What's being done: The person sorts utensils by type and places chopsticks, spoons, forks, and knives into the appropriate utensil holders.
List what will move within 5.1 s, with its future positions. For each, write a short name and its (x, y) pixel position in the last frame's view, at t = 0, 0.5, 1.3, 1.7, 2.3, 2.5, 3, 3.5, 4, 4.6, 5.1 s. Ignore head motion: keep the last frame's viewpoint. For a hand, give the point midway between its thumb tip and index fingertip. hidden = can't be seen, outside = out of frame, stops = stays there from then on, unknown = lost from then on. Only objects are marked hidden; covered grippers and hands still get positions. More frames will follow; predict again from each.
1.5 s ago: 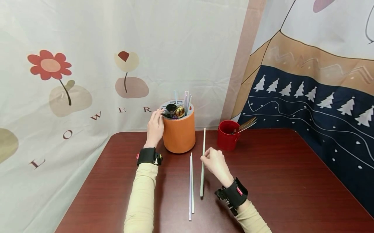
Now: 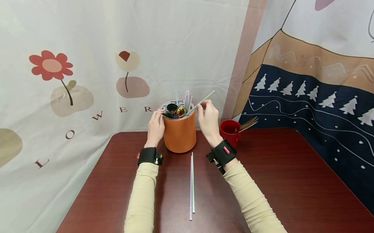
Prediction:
pale green chopstick: (199, 104) (190, 105) (190, 105) (190, 105) (190, 105) (190, 105) (190, 105) (190, 105) (190, 105) hidden hidden
pale green chopstick: (193, 183) (193, 183) (193, 183) (193, 183) (196, 183) (199, 184) (202, 157) (213, 140) (221, 116) (204, 99) hidden
right hand: (200, 104) (196, 132) (197, 175) (196, 180) (196, 181) (198, 180) (204, 158) (212, 145) (216, 119) (201, 104) (196, 121)

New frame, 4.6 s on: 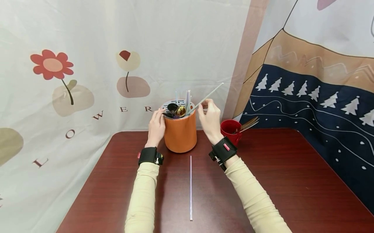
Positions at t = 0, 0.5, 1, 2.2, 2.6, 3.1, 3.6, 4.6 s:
lavender chopstick: (191, 188) (191, 188) (191, 188) (192, 183) (196, 167) (203, 147) (210, 135) hidden
right hand: (202, 104) (196, 121) (192, 154) (193, 181) (198, 167) (203, 149) (209, 138) unknown

